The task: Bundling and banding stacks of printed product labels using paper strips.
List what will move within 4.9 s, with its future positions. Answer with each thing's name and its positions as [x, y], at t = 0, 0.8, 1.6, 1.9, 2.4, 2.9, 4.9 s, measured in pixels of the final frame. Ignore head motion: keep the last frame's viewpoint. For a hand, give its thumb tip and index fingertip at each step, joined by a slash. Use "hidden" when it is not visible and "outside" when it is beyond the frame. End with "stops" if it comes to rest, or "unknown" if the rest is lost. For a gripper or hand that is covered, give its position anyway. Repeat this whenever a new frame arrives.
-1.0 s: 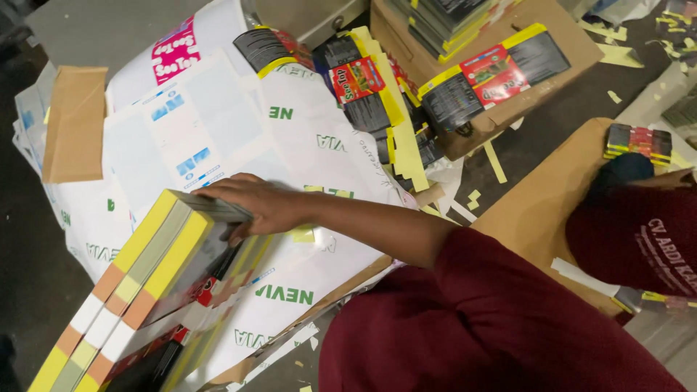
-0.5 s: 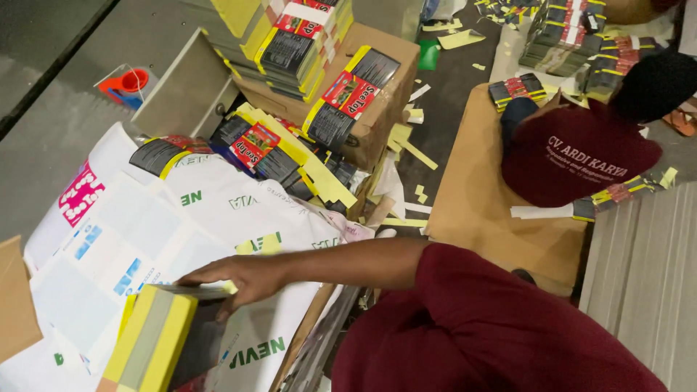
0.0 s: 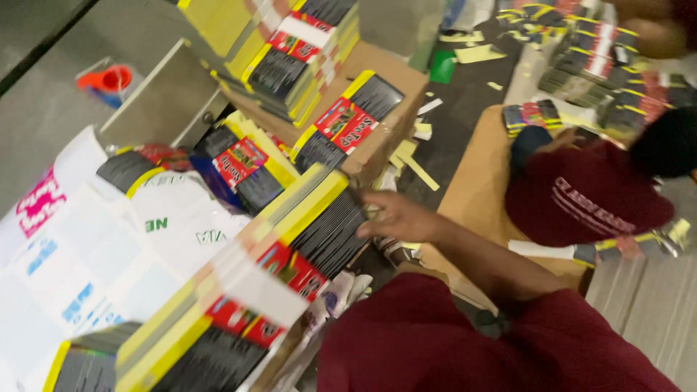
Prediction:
thick banded label bundle: [248, 289] [299, 19] [291, 25] [302, 24] outside stops
banded SeeTop label bundle: [85, 368] [85, 368] [85, 368] [85, 368] [85, 368] [85, 368] outside
left hand: [222, 360]/[184, 318] [263, 75]/[271, 103] [235, 73]/[251, 76] [242, 100]/[262, 109] unknown
right hand: [358, 234]/[343, 207] outside outside/[331, 8] outside [332, 48]/[329, 32] [267, 236]/[262, 216] [230, 330]/[235, 323]

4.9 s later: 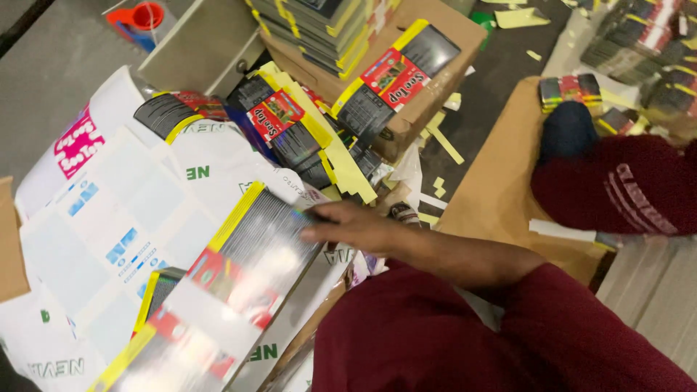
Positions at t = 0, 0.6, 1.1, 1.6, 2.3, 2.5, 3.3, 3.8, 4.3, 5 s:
banded SeeTop label bundle: [212, 310] outside outside outside hidden hidden hidden hidden hidden outside
banded SeeTop label bundle: [158, 296] [158, 296] [158, 296] [158, 296] [158, 296] [158, 296] [192, 338] [209, 295] outside outside
right hand: [306, 235]/[302, 236] outside outside outside [391, 37]/[390, 37] [309, 153]/[301, 148] [215, 231]/[222, 230] [298, 188]/[277, 164] outside outside

